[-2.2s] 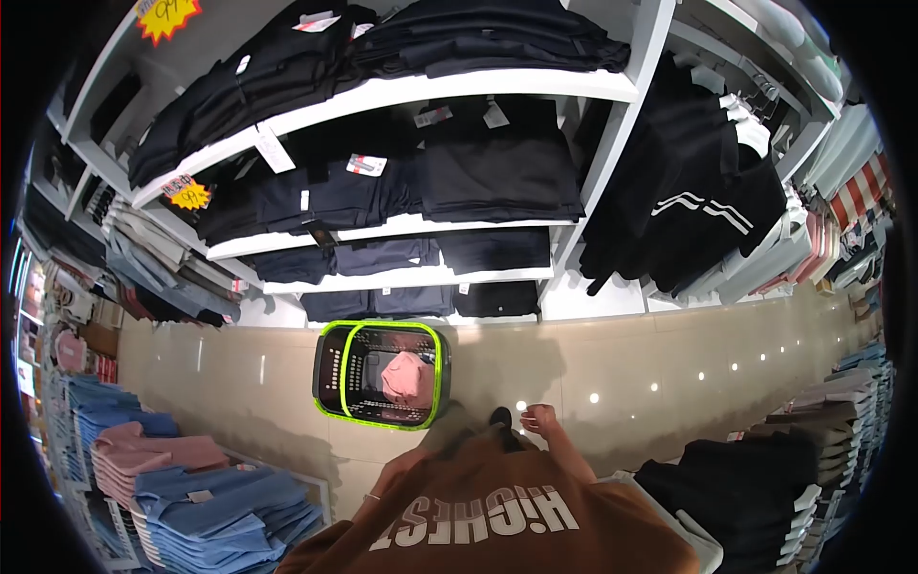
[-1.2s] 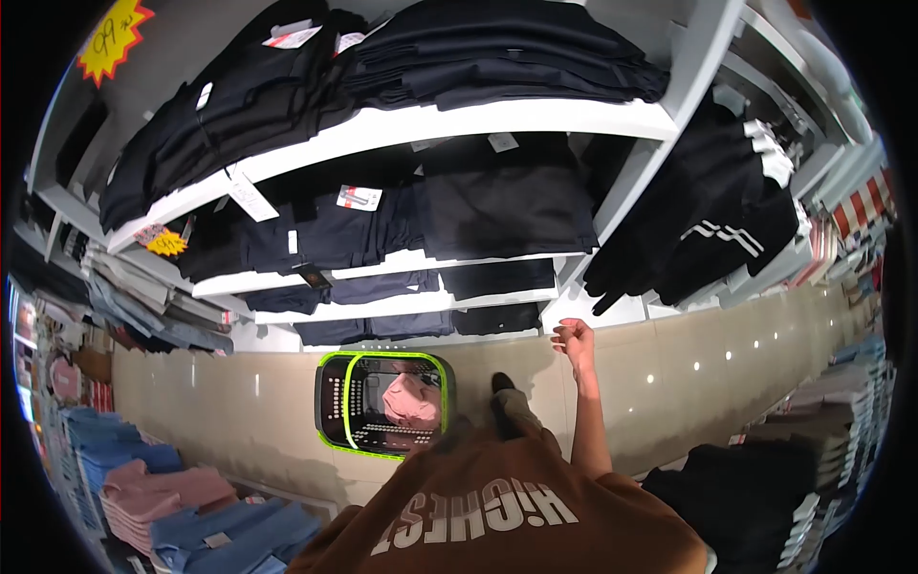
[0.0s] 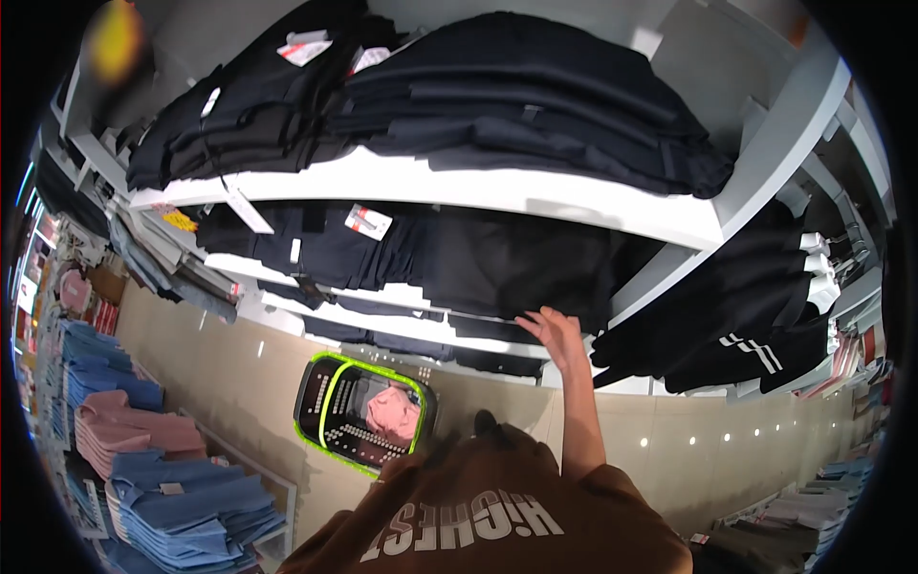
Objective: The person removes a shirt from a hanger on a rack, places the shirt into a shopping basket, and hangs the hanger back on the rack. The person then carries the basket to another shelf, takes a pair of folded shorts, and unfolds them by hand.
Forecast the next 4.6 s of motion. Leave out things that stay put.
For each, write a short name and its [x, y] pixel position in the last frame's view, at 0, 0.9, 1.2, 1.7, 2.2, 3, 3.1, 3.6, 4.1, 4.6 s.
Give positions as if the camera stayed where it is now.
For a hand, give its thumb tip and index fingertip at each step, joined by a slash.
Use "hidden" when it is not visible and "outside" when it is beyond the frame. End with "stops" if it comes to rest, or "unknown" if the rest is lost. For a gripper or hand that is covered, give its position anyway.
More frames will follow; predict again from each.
black shorts: [251, 83] [251, 83] [251, 83] [251, 83] [251, 83] [251, 83] [233, 74] [244, 66] [278, 29] [180, 75]
left hand: [421, 466]/[422, 465] [425, 462]/[429, 458] [416, 474]/[419, 472] [386, 486]/[390, 485] [339, 485]/[343, 486] [336, 485]/[339, 487] [336, 484]/[340, 486] [338, 480]/[342, 482] [338, 482]/[341, 484] [278, 434]/[284, 434]
right hand: [545, 310]/[540, 306] [542, 297]/[535, 286] [541, 297]/[535, 288] [529, 312]/[528, 304] [427, 357]/[439, 346] [188, 135]/[192, 107] [186, 128]/[194, 103] [198, 109]/[205, 98] [251, 36]/[281, 34] [110, 74]/[111, 56]

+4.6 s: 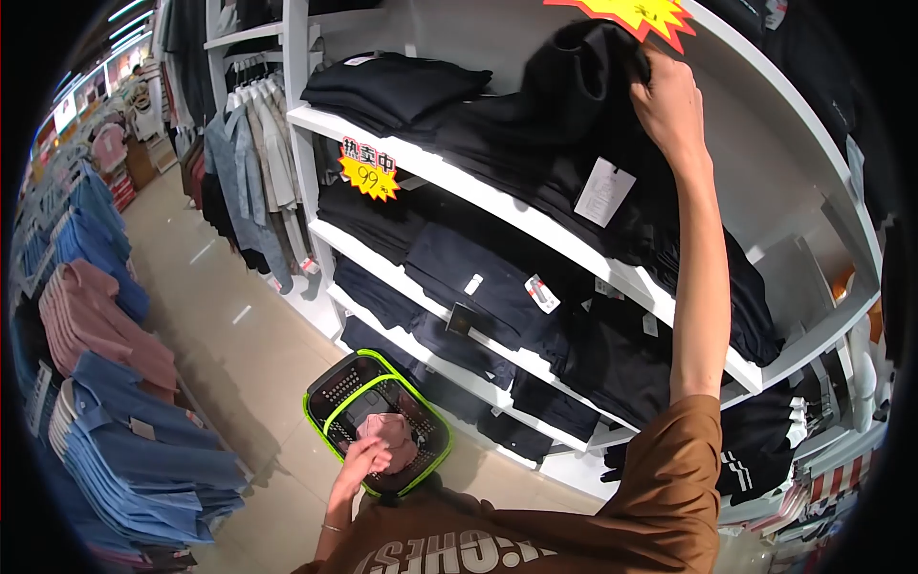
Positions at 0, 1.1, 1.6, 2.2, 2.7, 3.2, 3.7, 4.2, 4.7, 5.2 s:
black shorts: [581, 100] [392, 457] [408, 440] [409, 453] [420, 454] [371, 461] [346, 452] [360, 438] [376, 423] [370, 429]
left hand: [384, 446]/[387, 448] [398, 416]/[409, 399] [406, 403]/[421, 391] [415, 412]/[429, 406] [423, 411]/[436, 411] [388, 406]/[398, 411] [352, 431]/[354, 419] [346, 442]/[356, 430] [361, 423]/[372, 415] [358, 437]/[367, 433]
right hand: [630, 67]/[632, 48] [467, 487]/[425, 470] [467, 447]/[455, 427] [485, 480]/[448, 456] [475, 496]/[443, 482] [412, 481]/[405, 467] [370, 460]/[364, 441] [358, 453]/[362, 444] [369, 454]/[380, 451] [357, 457]/[370, 452]

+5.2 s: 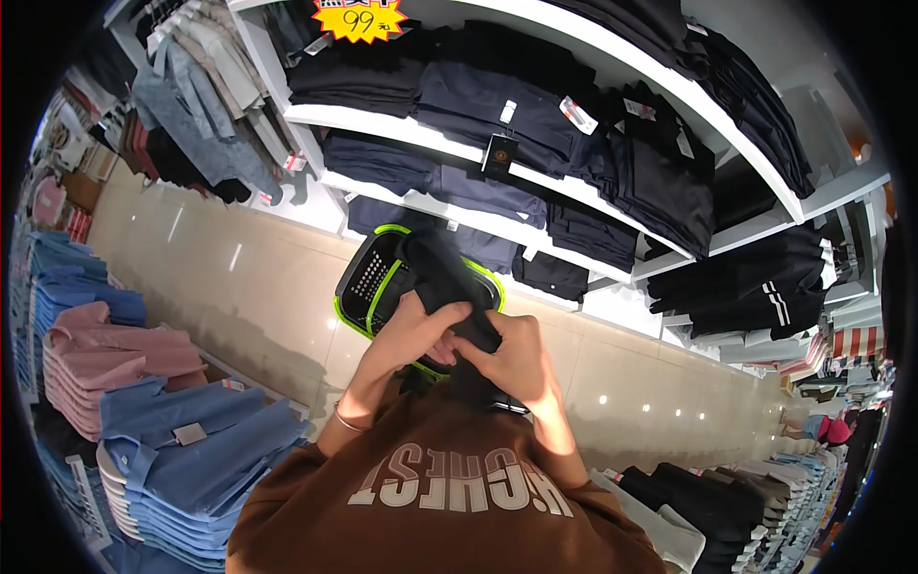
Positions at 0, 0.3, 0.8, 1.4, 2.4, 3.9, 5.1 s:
black shorts: [456, 301] [456, 308] [458, 321] [453, 319] [465, 320] [471, 287] [547, 293]
left hand: [458, 314]/[461, 306] [460, 314]/[463, 300] [442, 334]/[459, 293] [420, 337]/[445, 308] [449, 334]/[466, 317] [396, 283]/[399, 286] [446, 321]/[449, 296]
right hand: [465, 340]/[476, 329] [456, 359]/[471, 336] [467, 343]/[461, 332] [466, 347]/[465, 317] [464, 372]/[473, 340] [560, 269]/[572, 290] [661, 252]/[676, 296]

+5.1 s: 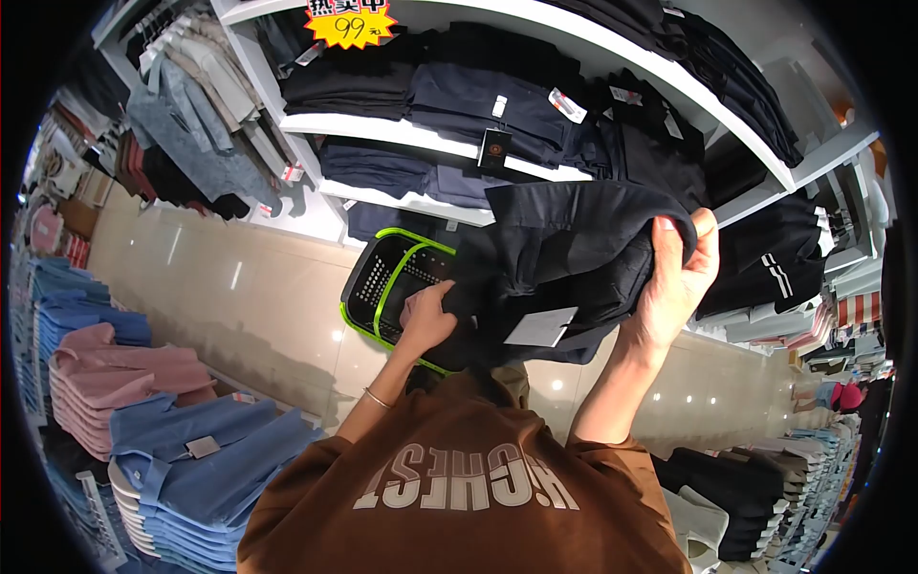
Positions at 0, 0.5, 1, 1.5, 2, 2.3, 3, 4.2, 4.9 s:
black shorts: [552, 270] [580, 291] [591, 326] [629, 347] [608, 342] [583, 348] [633, 339] [583, 289] [695, 356]
left hand: [455, 311]/[456, 286] [464, 307]/[460, 295] [476, 314]/[471, 294] [523, 330]/[527, 311] [597, 355]/[608, 338] [585, 337]/[596, 318] [613, 371]/[596, 364] [582, 328]/[586, 310] [565, 350]/[564, 307]
right hand: [656, 210]/[676, 250] [718, 257]/[724, 290] [723, 321]/[724, 348] [722, 329]/[727, 359] [682, 356]/[696, 382] [684, 359]/[696, 382] [691, 316]/[701, 338] [654, 305]/[683, 314] [748, 327]/[753, 344]

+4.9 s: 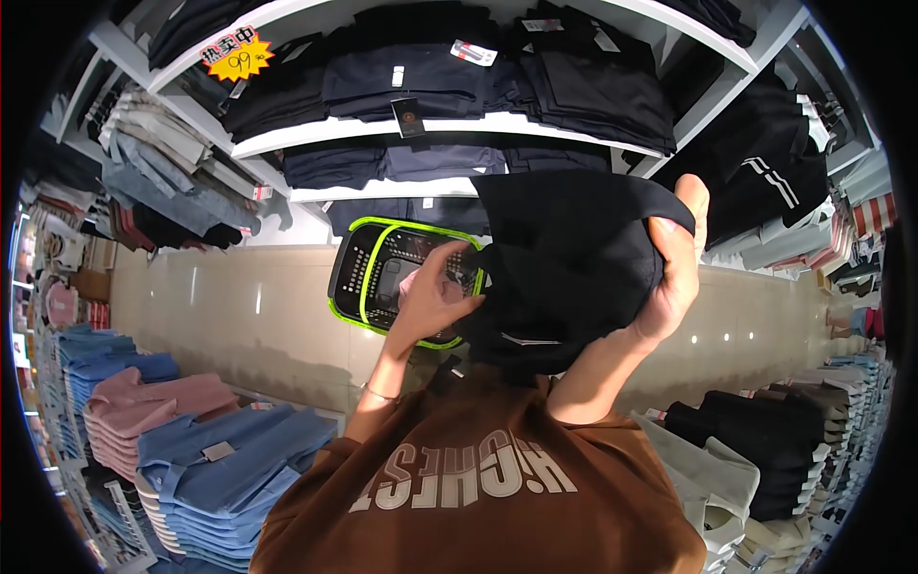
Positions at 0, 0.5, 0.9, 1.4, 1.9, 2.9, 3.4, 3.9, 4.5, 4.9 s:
black shorts: [562, 270] [578, 272] [555, 265] [487, 288] [455, 269] [455, 286] [461, 318] [480, 291] [505, 291] [512, 277]
left hand: [479, 297]/[468, 252] [480, 287]/[475, 262] [428, 252]/[410, 268] [384, 259]/[376, 217] [373, 259]/[373, 233] [413, 265]/[404, 258] [455, 281]/[447, 262] [472, 272]/[473, 254] [441, 226]/[447, 239] [419, 225]/[427, 234]
right hand: [649, 211]/[675, 236] [732, 238]/[737, 211] [712, 244]/[726, 275] [605, 287]/[611, 257] [531, 288]/[530, 258] [469, 309]/[485, 255] [473, 280]/[467, 258] [516, 252]/[512, 234] [640, 251]/[624, 253] [684, 246]/[671, 256]

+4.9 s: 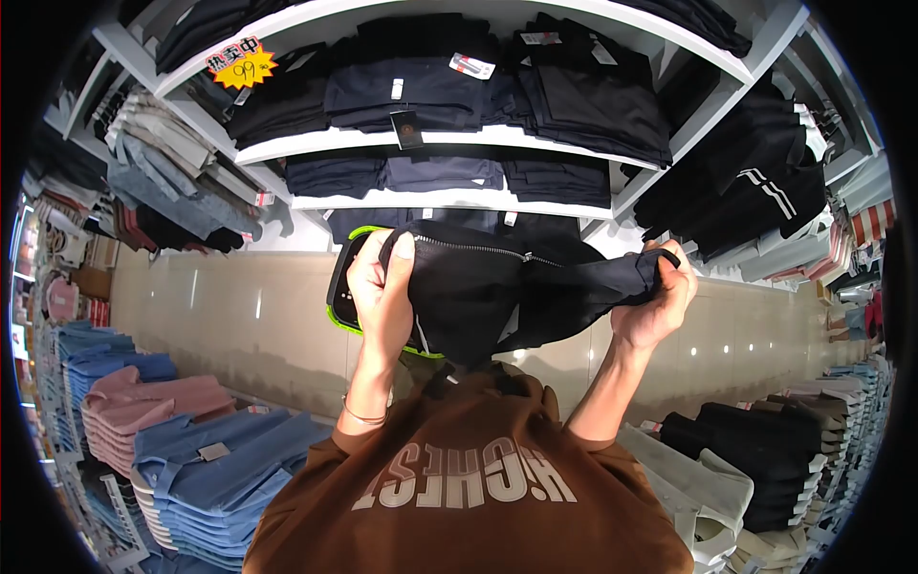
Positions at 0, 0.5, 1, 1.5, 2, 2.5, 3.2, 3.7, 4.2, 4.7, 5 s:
black shorts: [495, 290] [496, 295] [509, 290] [509, 307] [492, 266] [503, 271] [495, 281] [454, 310] [489, 373] [522, 352] [563, 331]
left hand: [407, 239]/[416, 247] [397, 238]/[412, 235] [426, 261]/[431, 243] [522, 292]/[515, 268] [436, 231]/[436, 198] [385, 219]/[409, 207] [366, 246]/[387, 226] [345, 258]/[346, 239] [380, 319]/[389, 321] [402, 319]/[420, 309] [437, 291]/[449, 276]
right hand: [667, 260]/[655, 269] [678, 230]/[656, 255] [666, 234]/[646, 257] [519, 270]/[552, 271] [550, 292]/[556, 254] [615, 247]/[615, 243] [607, 262]/[604, 263] [584, 327]/[567, 310] [665, 369]/[659, 357] [687, 350]/[682, 338] [706, 322]/[699, 309]

